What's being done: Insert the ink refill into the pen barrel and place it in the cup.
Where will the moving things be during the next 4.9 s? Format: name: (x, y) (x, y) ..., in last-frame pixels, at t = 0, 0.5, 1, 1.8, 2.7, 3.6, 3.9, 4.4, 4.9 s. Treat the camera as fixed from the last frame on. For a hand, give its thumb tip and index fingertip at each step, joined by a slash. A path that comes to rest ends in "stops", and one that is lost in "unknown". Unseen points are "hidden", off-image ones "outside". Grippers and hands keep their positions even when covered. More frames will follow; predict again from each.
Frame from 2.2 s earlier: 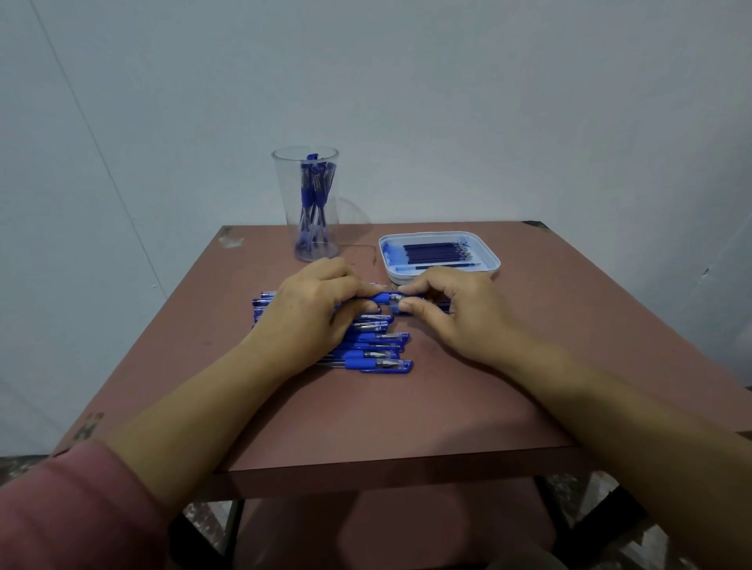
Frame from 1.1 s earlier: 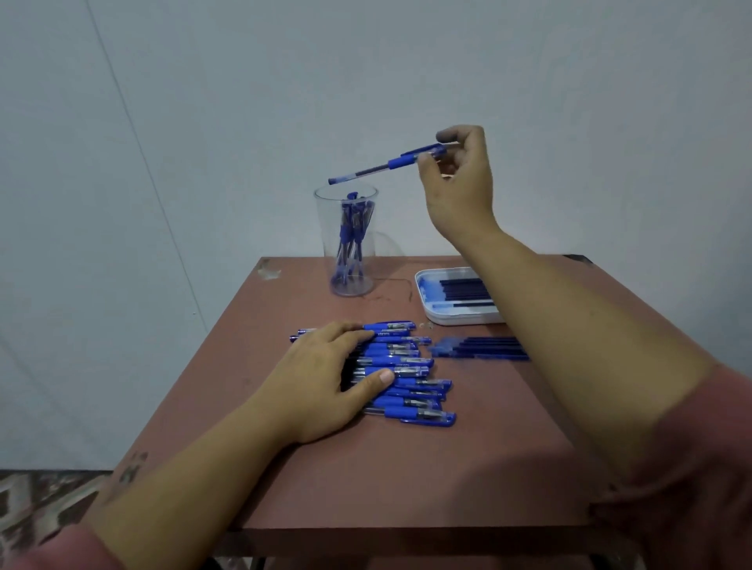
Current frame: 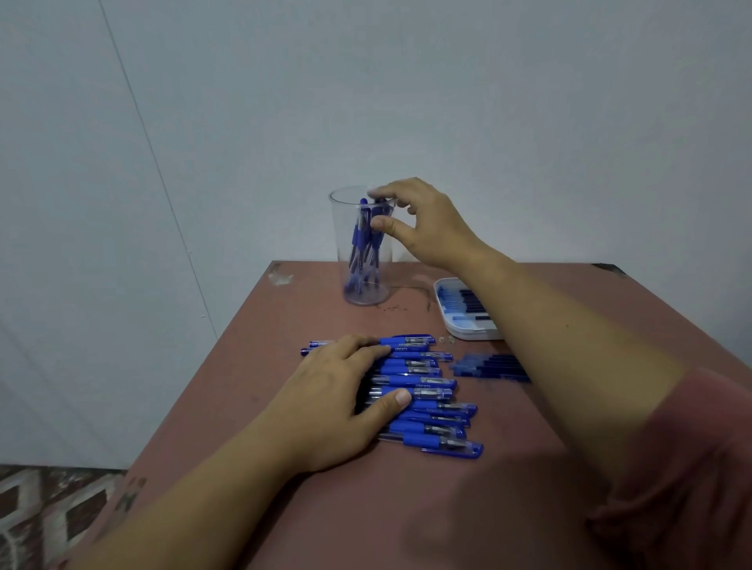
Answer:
blue gel pen: (376, 341) (376, 341) (375, 340) (419, 358) (394, 358) (394, 367) (394, 367) (394, 365) (391, 360)
clear pen cap with blue clip: (418, 340) (418, 340) (417, 339) (484, 361) (507, 408) (506, 424) stops
small metal pen tip cone: hidden hidden hidden hidden (454, 350) (465, 363) (465, 362) (464, 359) (461, 352)
left hand: (405, 391)/(393, 338) (406, 393)/(392, 342) (407, 393)/(391, 342) (443, 364)/(449, 346) (424, 362)/(424, 341) (438, 369)/(443, 353) (437, 367)/(439, 351) (436, 360)/(436, 343) (434, 356)/(438, 337)
right hand: (373, 219)/(370, 194) (430, 326)/(418, 309) (425, 329)/(408, 324) (494, 351)/(483, 348) (510, 386)/(508, 391) (462, 371)/(461, 358) (464, 367)/(463, 359) (468, 363)/(462, 346) (475, 350)/(465, 355)

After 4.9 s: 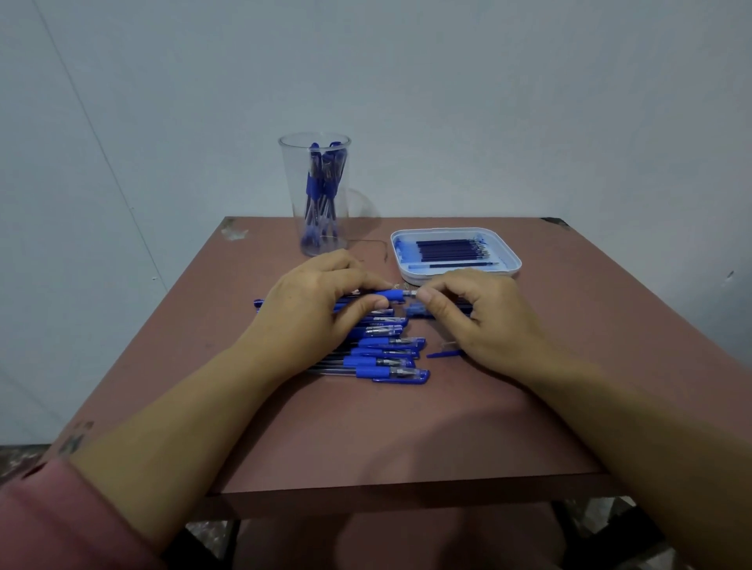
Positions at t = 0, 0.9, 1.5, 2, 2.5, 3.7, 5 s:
blue gel pen: (342, 299) (343, 301) (340, 298) (338, 297) (341, 300) (335, 295) (328, 290)
small metal pen tip cone: (412, 293) (413, 295) (435, 283) (432, 328) stops
blue ink refill: hidden hidden (412, 291) (410, 292) (423, 295) (464, 299) (467, 298)
left hand: (384, 294)/(389, 279) (385, 296)/(391, 282) (380, 295)/(386, 280) (376, 295)/(381, 281) (383, 298)/(388, 286) (369, 292)/(375, 279) (366, 287)/(366, 276)
right hand: (423, 287)/(415, 295) (412, 298)/(409, 271) (434, 286)/(428, 282) (438, 314)/(417, 311) (439, 302)/(431, 287) (474, 295)/(460, 290) (458, 268)/(447, 258)

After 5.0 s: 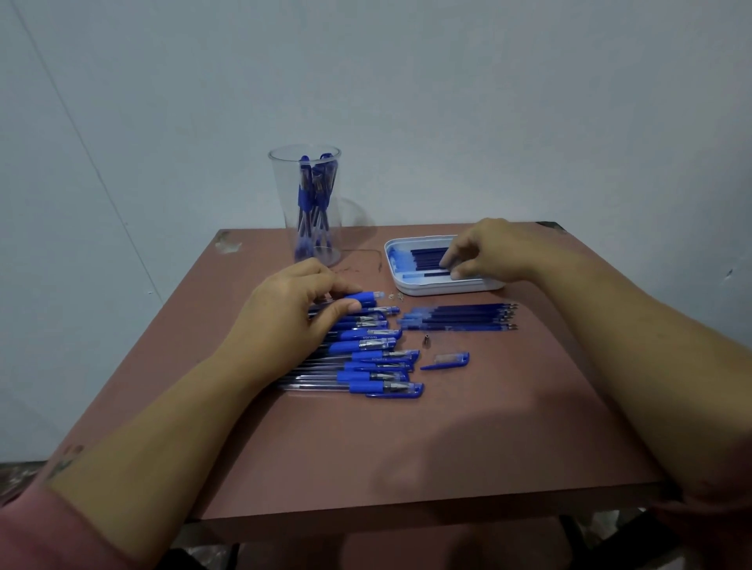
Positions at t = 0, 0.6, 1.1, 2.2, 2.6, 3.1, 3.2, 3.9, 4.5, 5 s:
blue gel pen: (320, 304) (319, 306) (317, 304) (313, 305) (323, 310) (323, 309) (325, 313) (327, 315) stops
small metal pen tip cone: (427, 342) (427, 342) (427, 342) (427, 342) (427, 342) (427, 342) (427, 342) (427, 342) (437, 296) (411, 309)
blue ink refill: (447, 274) (456, 248) (440, 297) (428, 305) (441, 300) (419, 302) (405, 308) (400, 308) (404, 306) hidden
left hand: (358, 300)/(359, 289) (358, 301)/(362, 288) (357, 300)/(361, 287) (352, 301)/(356, 286) (362, 308)/(367, 294) (363, 309)/(369, 294) (366, 311)/(372, 297) (370, 311)/(375, 298) (368, 310)/(375, 298) (375, 313)/(382, 302)
right hand: (452, 277)/(441, 266) (452, 250)/(430, 247) (446, 299)/(428, 286) (434, 310)/(422, 300) (434, 309)/(424, 280) (436, 303)/(433, 296) (426, 310)/(415, 303) (427, 323)/(417, 296) (437, 300)/(436, 295) (409, 323)/(407, 299)

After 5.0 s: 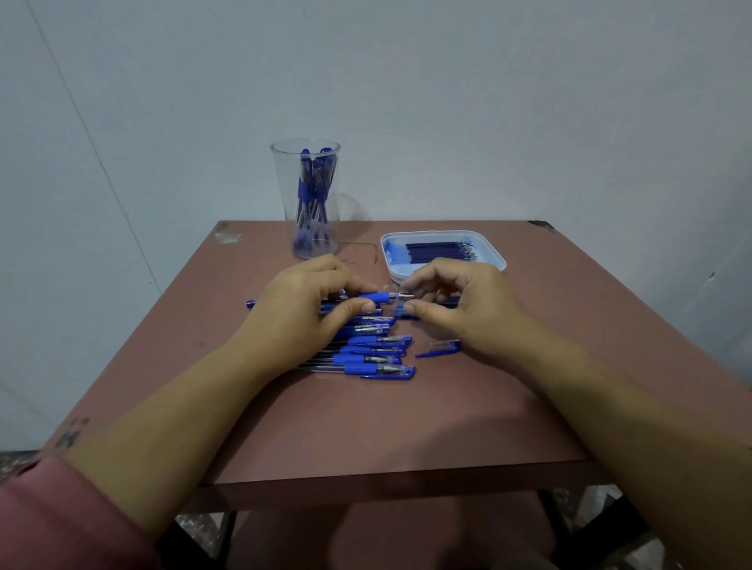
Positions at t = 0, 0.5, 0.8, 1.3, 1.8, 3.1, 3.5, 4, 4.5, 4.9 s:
clear pen cap with blue clip: (439, 348) (439, 348) (439, 348) (439, 348) (439, 348) (439, 348) (439, 348) (442, 324) (415, 304) (410, 297)
right hand: (402, 309)/(401, 285) (398, 308)/(392, 270) (399, 301)/(395, 290) (398, 306)/(396, 285) (396, 304)/(394, 296) (396, 305)/(398, 297) (411, 309)/(414, 292) (437, 331)/(437, 323) (402, 307)/(401, 295) (395, 300)/(394, 291)

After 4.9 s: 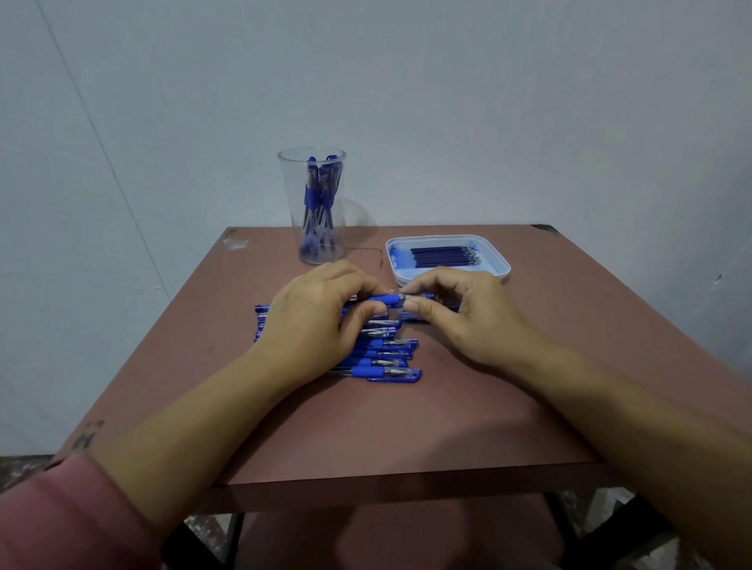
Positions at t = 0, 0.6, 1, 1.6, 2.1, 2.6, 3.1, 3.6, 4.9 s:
blue gel pen: (349, 303) (374, 199) (339, 121) (321, 202) hidden hidden hidden hidden hidden
blue gel pen: hidden hidden hidden hidden (337, 324) (341, 318) (383, 288) (369, 300) (343, 301)
clear pen cap with blue clip: (416, 301) (426, 176) (374, 109) hidden hidden hidden hidden hidden hidden
clear pen cap with blue clip: hidden hidden hidden hidden (384, 322) (391, 313) (442, 279) (417, 292) (437, 287)
left hand: (381, 297)/(380, 293) (358, 333)/(346, 294) (355, 330)/(348, 292) (355, 330)/(350, 292) (353, 332)/(343, 298) (354, 332)/(344, 297) (389, 313)/(389, 267) (379, 302)/(404, 281) (376, 297)/(403, 277)
right hand: (401, 303)/(401, 294) (413, 178)/(427, 161) (369, 110)/(388, 96) (346, 173)/(340, 166) (396, 328)/(387, 312) (402, 316)/(389, 306) (453, 276)/(445, 269) (423, 290)/(417, 284) (442, 285)/(437, 283)

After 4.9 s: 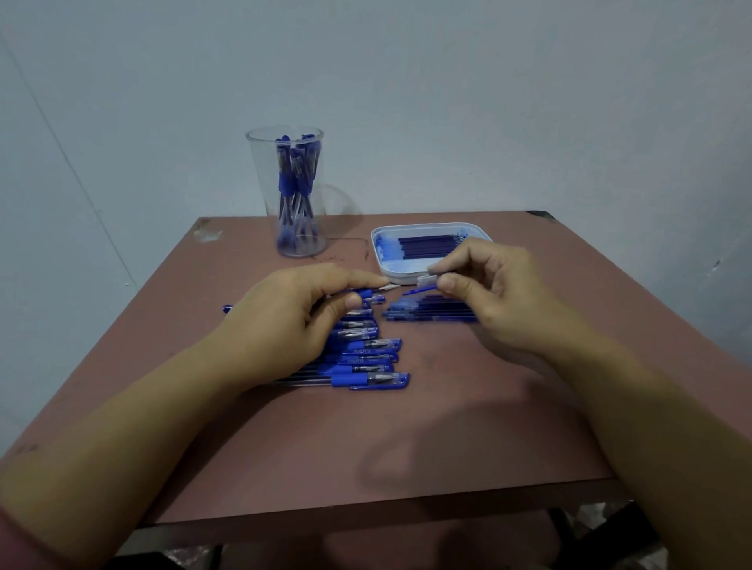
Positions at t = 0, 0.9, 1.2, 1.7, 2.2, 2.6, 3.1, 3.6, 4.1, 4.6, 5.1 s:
clear pen cap with blue clip: (425, 284) (434, 360) stops
small metal pen tip cone: (389, 287) (397, 301) (398, 305) (396, 301) (400, 302) (396, 301) (402, 303) (398, 299) (412, 323) (407, 333) (407, 333)
blue ink refill: hidden hidden hidden hidden hidden hidden hidden hidden (388, 289) (392, 288) (404, 293)
left hand: (357, 296)/(387, 272) (370, 305)/(378, 285) (375, 308)/(381, 287) (372, 307)/(379, 287) (373, 305)/(380, 285) (373, 306)/(378, 286) (372, 308)/(378, 286) (372, 306)/(379, 286) (358, 297)/(363, 277) (356, 297)/(360, 277) (362, 304)/(370, 283)
right hand: (432, 279)/(426, 278) (412, 300)/(406, 295) (399, 302)/(394, 299) (394, 304)/(389, 294) (397, 313)/(396, 291) (395, 305)/(394, 290) (393, 313)/(395, 296) (394, 299)/(389, 292) (417, 316)/(400, 320) (420, 296)/(409, 290) (420, 296)/(410, 277)

